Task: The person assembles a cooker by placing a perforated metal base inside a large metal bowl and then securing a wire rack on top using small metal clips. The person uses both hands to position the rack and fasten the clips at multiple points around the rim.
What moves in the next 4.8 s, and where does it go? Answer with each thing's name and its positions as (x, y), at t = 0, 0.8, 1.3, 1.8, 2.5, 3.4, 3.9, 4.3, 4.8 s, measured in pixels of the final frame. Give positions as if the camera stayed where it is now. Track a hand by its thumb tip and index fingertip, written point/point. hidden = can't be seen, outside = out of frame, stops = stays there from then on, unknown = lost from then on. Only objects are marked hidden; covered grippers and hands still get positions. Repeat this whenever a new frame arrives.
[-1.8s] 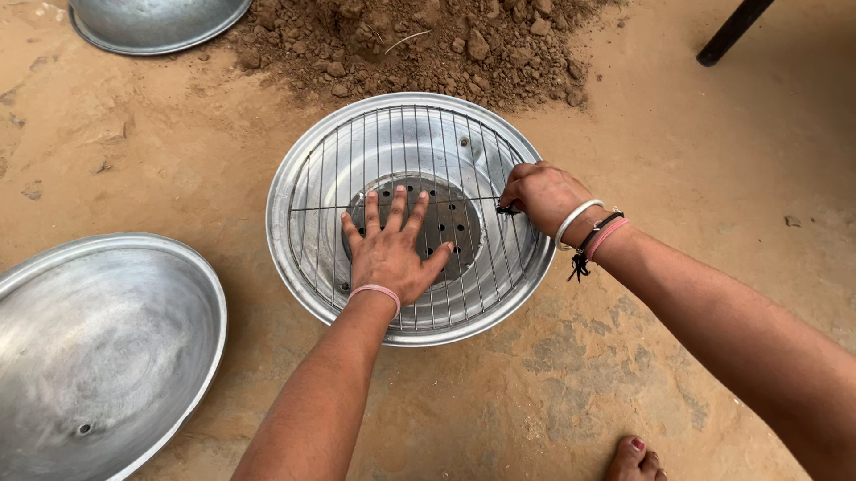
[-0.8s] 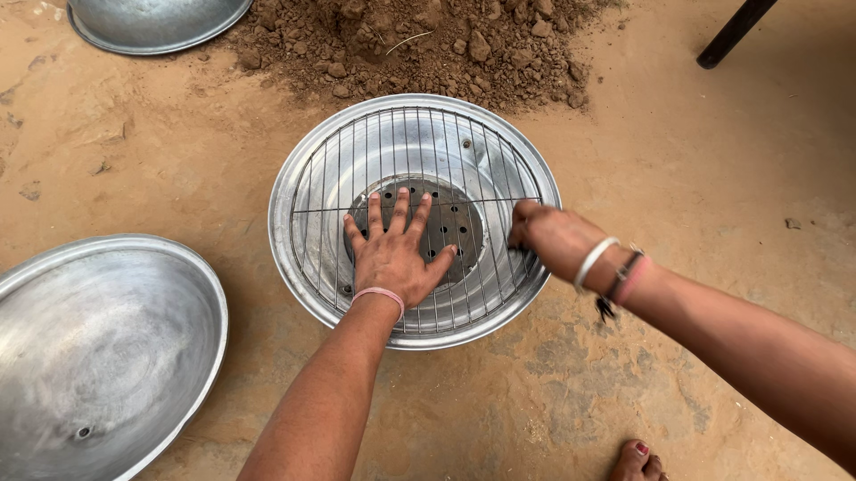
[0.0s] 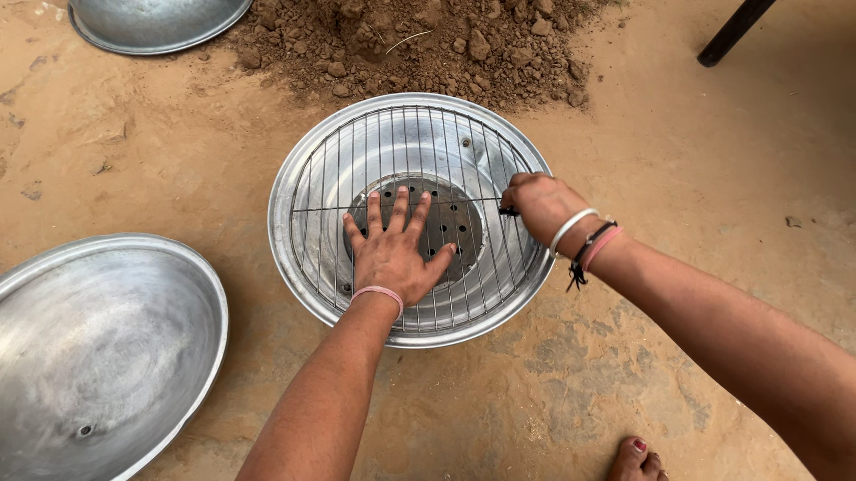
small black scrubbing wad: (508, 210) (519, 268) (497, 203) (506, 267) (500, 236) (498, 224) (493, 204) (509, 271) (508, 272)
right hand: (528, 205)/(505, 203) (537, 262)/(516, 258) (509, 200)/(496, 197) (514, 268)/(499, 264) (508, 238)/(494, 233) (500, 220)/(504, 221) (499, 205)/(493, 198) (518, 277)/(507, 269) (510, 273)/(501, 267)

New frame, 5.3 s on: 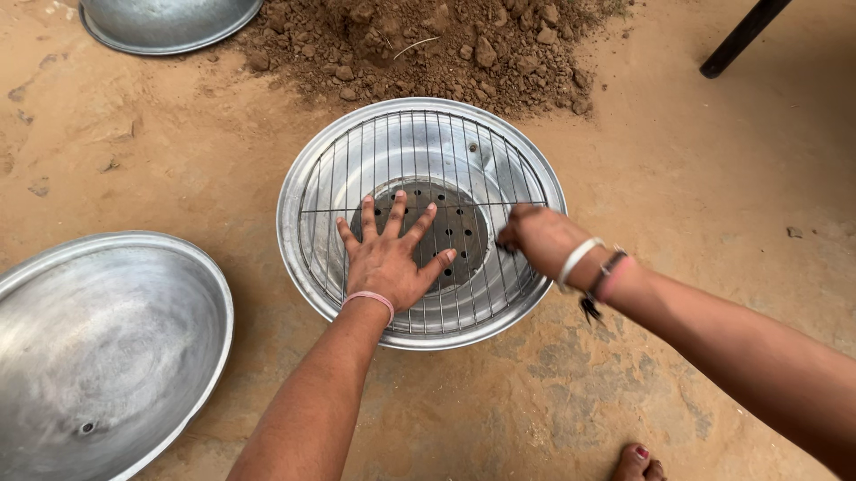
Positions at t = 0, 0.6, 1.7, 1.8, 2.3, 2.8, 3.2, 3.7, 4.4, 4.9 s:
small black scrubbing wad: (504, 246) (508, 250) (485, 215) (486, 215) (485, 214) (494, 264) (484, 220) (504, 236) (520, 279) (514, 259)
left hand: (455, 252)/(435, 209) (455, 251)/(434, 209) (456, 251)/(434, 207) (457, 251)/(434, 207) (455, 251)/(433, 208) (457, 251)/(434, 207) (454, 251)/(434, 209) (496, 250)/(502, 231) (494, 281)/(501, 285) (491, 265)/(501, 263)
right hand: (512, 243)/(503, 239) (513, 245)/(506, 246) (494, 226)/(485, 216) (491, 225)/(487, 217) (494, 228)/(483, 214) (501, 272)/(495, 262) (488, 226)/(486, 218) (512, 235)/(501, 196) (513, 215)/(503, 185) (513, 216)/(502, 184)

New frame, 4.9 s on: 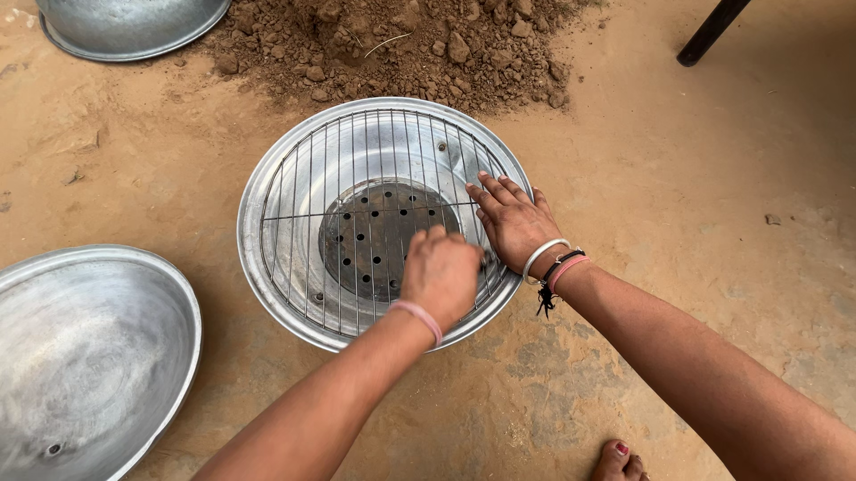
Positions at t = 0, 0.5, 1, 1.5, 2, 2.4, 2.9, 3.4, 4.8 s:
small black scrubbing wad: (483, 262) (483, 245) (484, 229) (484, 213) hidden hidden hidden hidden (486, 288)
left hand: (460, 268)/(470, 266) (467, 219)/(473, 217) (469, 283)/(470, 290) (467, 212)/(471, 215) (491, 275)/(464, 276) (464, 268)/(469, 269) (455, 246)/(459, 250) (456, 238)/(465, 243) (461, 291)/(477, 294)

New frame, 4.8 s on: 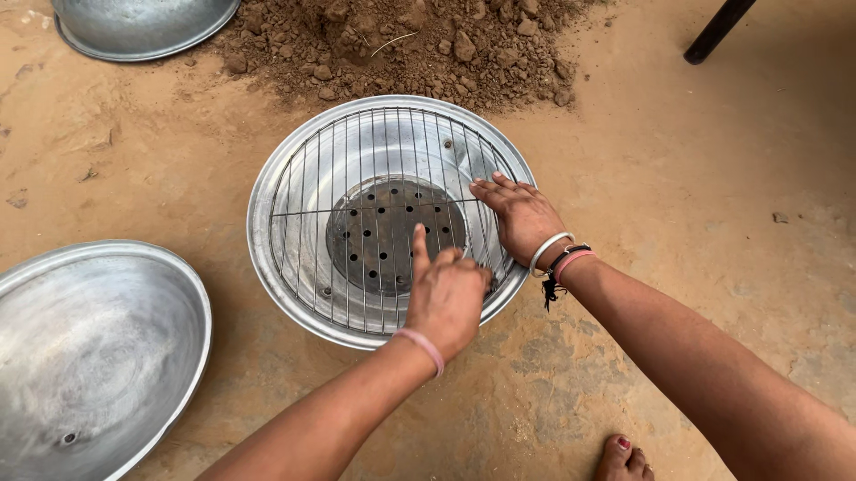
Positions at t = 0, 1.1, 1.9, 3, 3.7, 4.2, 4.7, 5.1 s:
left hand: (466, 286)/(482, 289) (465, 256)/(481, 259) (459, 269)/(477, 261) (452, 213)/(461, 206) (439, 212)/(452, 208) (443, 207)/(447, 202) (440, 217)/(448, 210) (448, 266)/(451, 259)

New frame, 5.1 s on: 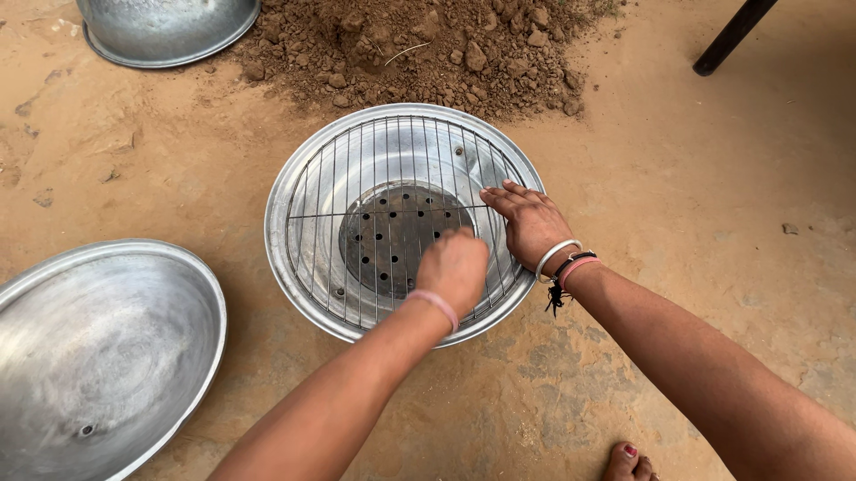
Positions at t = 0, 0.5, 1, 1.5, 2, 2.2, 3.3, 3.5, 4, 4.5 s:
left hand: (457, 269)/(460, 263) (452, 259)/(460, 258) (454, 212)/(462, 212) (455, 312)/(471, 309) (456, 219)/(462, 216) (455, 217)/(460, 216) (457, 214)/(464, 212) (452, 240)/(457, 236) (461, 293)/(469, 291) (453, 225)/(461, 223)

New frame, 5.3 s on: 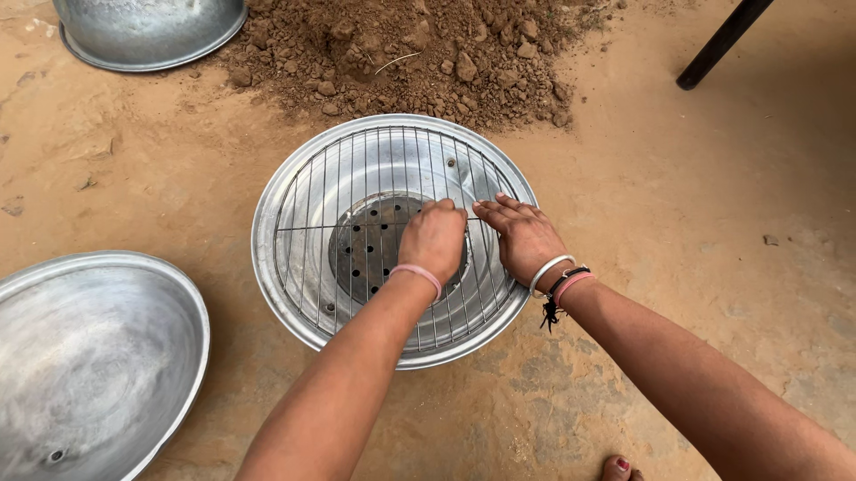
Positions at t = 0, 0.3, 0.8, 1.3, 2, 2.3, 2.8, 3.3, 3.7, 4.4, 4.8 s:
small black scrubbing wad: hidden (434, 218) (447, 225) hidden hidden hidden hidden hidden hidden (464, 328) hidden
left hand: (448, 230)/(460, 227) (420, 220)/(433, 213) (431, 227)/(447, 222) (435, 287)/(439, 282) (429, 228)/(436, 226) (437, 285)/(440, 287) (437, 249)/(445, 248) (433, 305)/(444, 306) (441, 266)/(443, 261) (436, 322)/(448, 319) (435, 230)/(446, 227)

